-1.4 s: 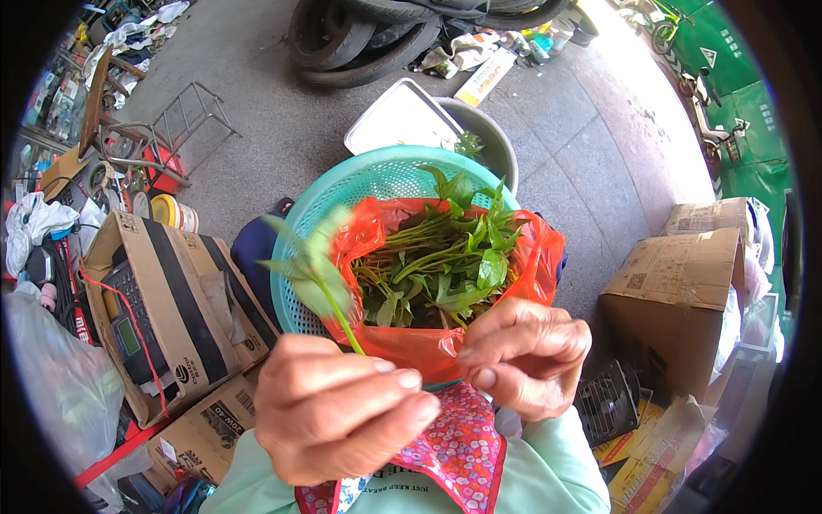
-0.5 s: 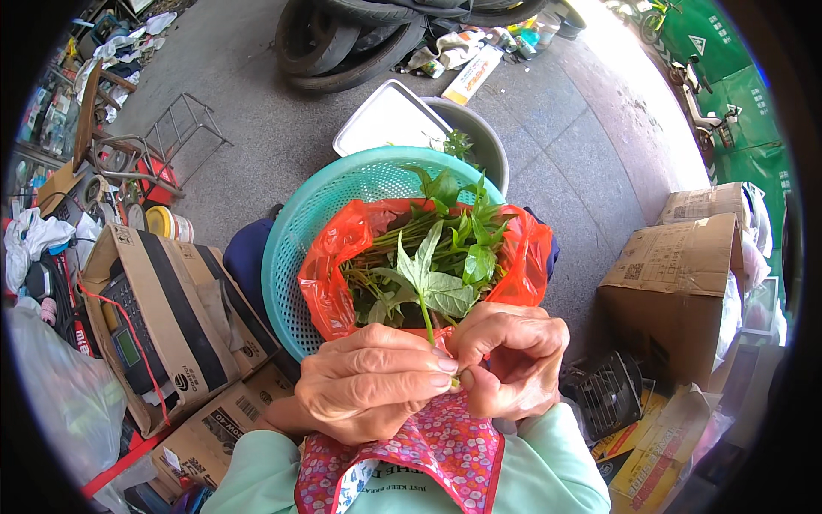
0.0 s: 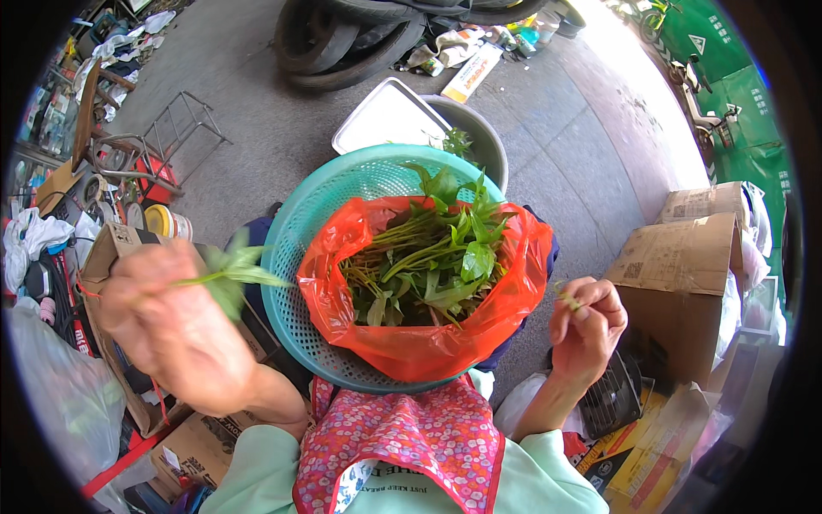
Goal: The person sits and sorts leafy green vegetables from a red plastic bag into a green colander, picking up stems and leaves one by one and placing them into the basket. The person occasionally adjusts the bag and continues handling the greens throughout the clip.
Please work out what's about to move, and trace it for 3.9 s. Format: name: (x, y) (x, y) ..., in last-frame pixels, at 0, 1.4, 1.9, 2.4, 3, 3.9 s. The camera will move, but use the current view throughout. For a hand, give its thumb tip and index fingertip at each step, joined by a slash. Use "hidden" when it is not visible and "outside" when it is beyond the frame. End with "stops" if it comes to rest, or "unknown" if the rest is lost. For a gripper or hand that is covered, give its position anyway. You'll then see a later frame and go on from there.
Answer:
leafy green stem: (221, 275) (448, 274) (439, 105) hidden hidden hidden
bunch of leafy green stems: hidden hidden hidden (434, 230) (466, 196) (447, 275)
left hand: (171, 308)/(146, 284) (389, 288)/(387, 264) (408, 99)/(398, 89) (382, 272)/(383, 256) (395, 247)/(390, 232) (430, 352)/(413, 330)
right hand: (575, 306)/(570, 308) (516, 278)/(519, 283) (559, 262)/(557, 272) (535, 273)/(534, 271) (580, 251)/(583, 242) (418, 339)/(436, 303)

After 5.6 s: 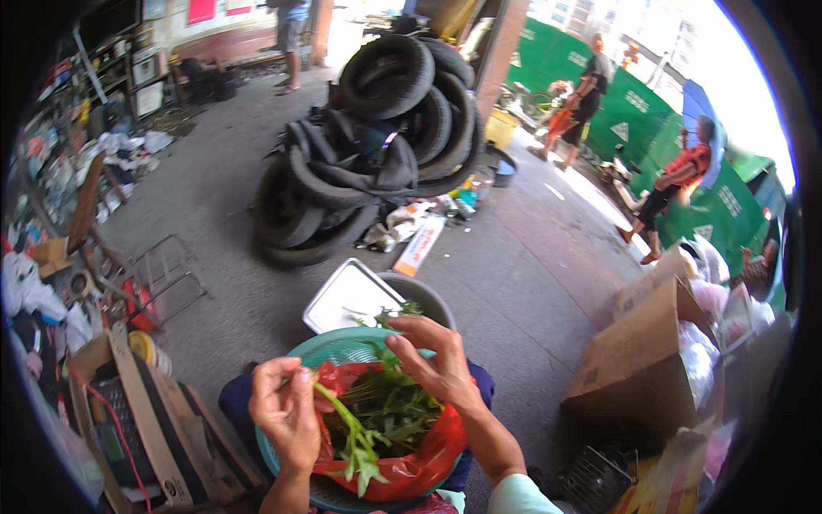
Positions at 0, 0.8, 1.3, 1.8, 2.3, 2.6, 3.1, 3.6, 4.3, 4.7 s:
bunch of leafy green stems: (353, 430) (401, 349) (393, 357) (393, 301) hidden hidden hidden hidden hidden hidden
bunch of leafy green stems: hidden hidden hidden hidden (379, 389) (374, 391) (382, 418) (376, 417) (368, 432) (369, 433)
left hand: (306, 369)/(299, 360) (339, 377)/(339, 369) (354, 394)/(354, 384) (225, 361)/(219, 352) (251, 349)/(244, 334) (315, 390)/(316, 373) (355, 414)/(356, 401) (358, 407)/(362, 398) (356, 409)/(358, 395) (355, 400)/(363, 391)
right hand: (391, 349)/(391, 326) (463, 335)/(464, 315) (385, 390)/(377, 376) (408, 313)/(402, 294) (381, 402)/(374, 393) (386, 409)/(373, 395) (384, 434)/(373, 406) (383, 414)/(375, 400) (367, 423)/(360, 404) (371, 415)/(368, 401)

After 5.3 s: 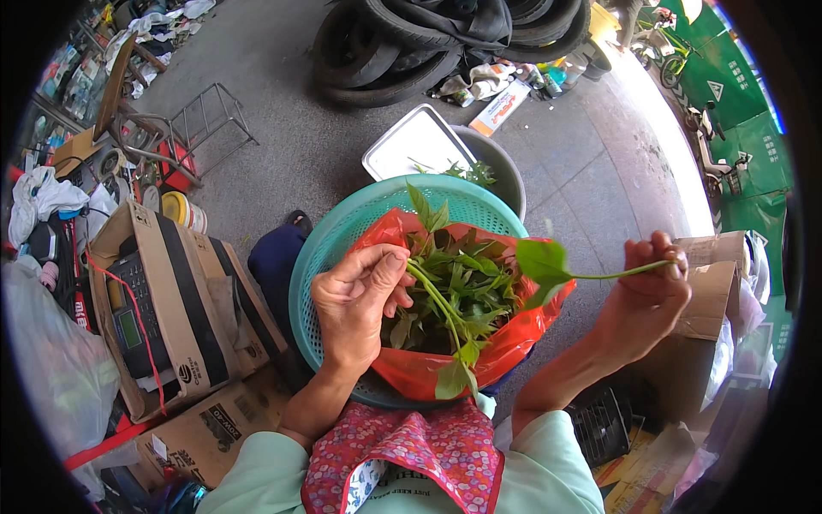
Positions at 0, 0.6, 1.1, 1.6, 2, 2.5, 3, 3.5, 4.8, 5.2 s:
bunch of leafy green stems: (448, 321) (480, 269) (528, 170) hidden hidden hidden hidden hidden hidden hidden
bunch of leafy green stems: hidden hidden hidden hidden (432, 266) (451, 281) (455, 264) (419, 293) hidden hidden
red plastic bag of greens: (452, 306) (452, 306) (452, 306) (452, 306) (446, 310) (492, 304) stops
left hand: (398, 257)/(405, 254) (431, 283)/(424, 271) (311, 198)/(320, 192) (314, 196)/(309, 187) (365, 278)/(360, 248) (399, 317)/(423, 283) (392, 292)/(400, 278) (347, 295)/(353, 273) (438, 291)/(436, 283) (437, 286)/(432, 285)
right hand: (667, 268)/(659, 254) (431, 297)/(438, 271) (542, 136)/(547, 113) (488, 173)/(485, 152) (458, 274)/(445, 264) (480, 283)/(472, 271) (423, 330)/(413, 293) (442, 313)/(442, 276) (435, 297)/(440, 274) (435, 297)/(441, 275)

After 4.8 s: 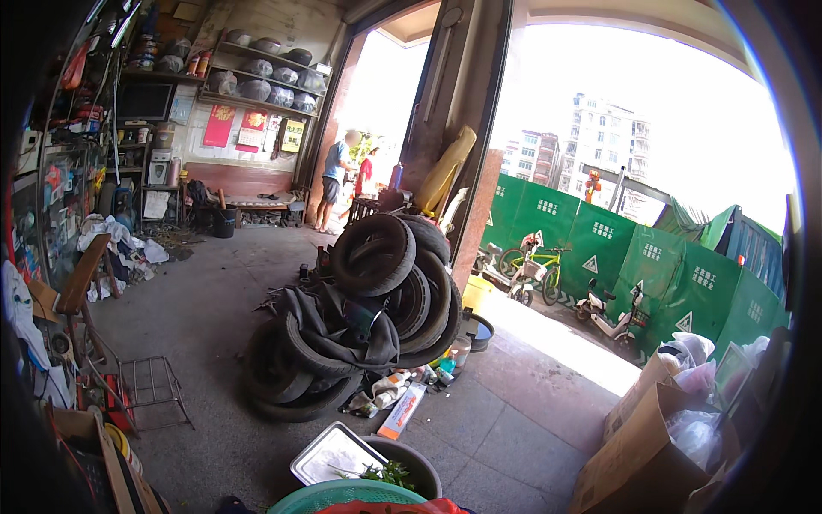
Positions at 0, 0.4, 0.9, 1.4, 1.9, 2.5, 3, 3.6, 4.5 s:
right hand: outside outside outside (511, 464)/(500, 457) (391, 476)/(392, 463) outside outside outside (467, 513)/(465, 506)

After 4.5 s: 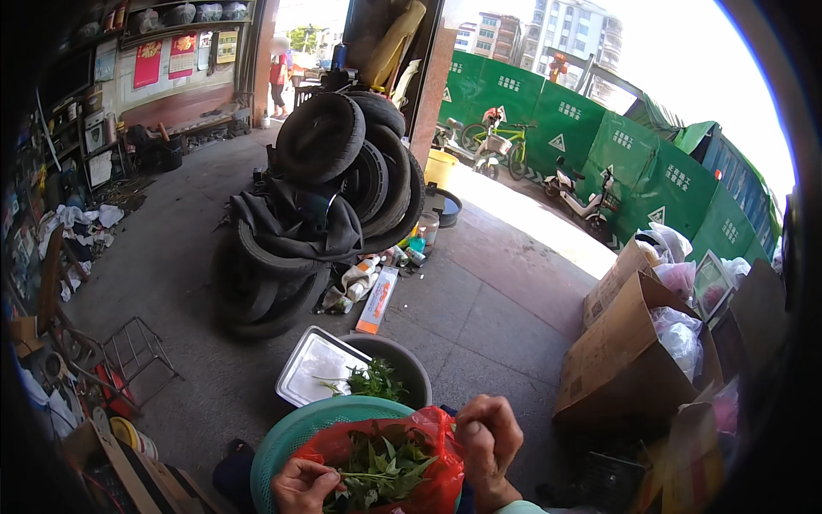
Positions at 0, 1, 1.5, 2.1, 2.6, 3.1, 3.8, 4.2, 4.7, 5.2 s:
bunch of leafy green stems: (379, 474) (373, 458) (374, 462) hidden hidden hidden hidden hidden hidden hidden
bunch of leafy green stems: hidden hidden hidden hidden hidden hidden hidden (348, 485) (362, 477) (344, 492)
left hand: (336, 475)/(330, 472) (346, 485)/(344, 480) (297, 470)/(310, 470) (219, 406)/(219, 401) (231, 424)/(232, 418) (233, 430)/(230, 418) (237, 425)/(229, 415) (288, 449)/(282, 442) (337, 481)/(332, 473) (308, 491)/(307, 482)
right hand: (457, 431)/(453, 424) (361, 493)/(355, 474) (384, 452)/(377, 443) (350, 360)/(349, 353) (362, 436)/(354, 427) (373, 503)/(365, 497) (370, 495)/(373, 493) (378, 488)/(371, 484) (392, 487)/(375, 472) (380, 505)/(364, 490)

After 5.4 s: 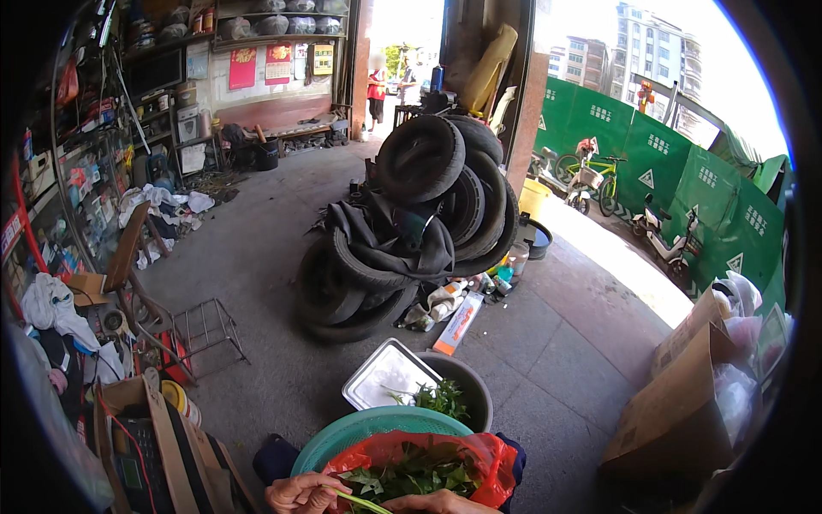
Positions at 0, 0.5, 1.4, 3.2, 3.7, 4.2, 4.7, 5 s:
bunch of leafy green stems: (372, 505) (354, 500) hidden (416, 396) (441, 417) (439, 446) (437, 382) hidden
left hand: (327, 487)/(331, 479) (344, 474)/(346, 474) (406, 478)/(408, 470) (358, 437)/(343, 434) (383, 458)/(371, 455) (382, 467)/(369, 462) (269, 396)/(263, 395) (296, 413)/(293, 407)
right hand: outside/(386, 511) (417, 493)/(409, 481) (412, 496)/(413, 481) (461, 425)/(469, 405) (397, 465)/(395, 438) (415, 473)/(415, 451) (431, 369)/(428, 354) (406, 433)/(410, 428)

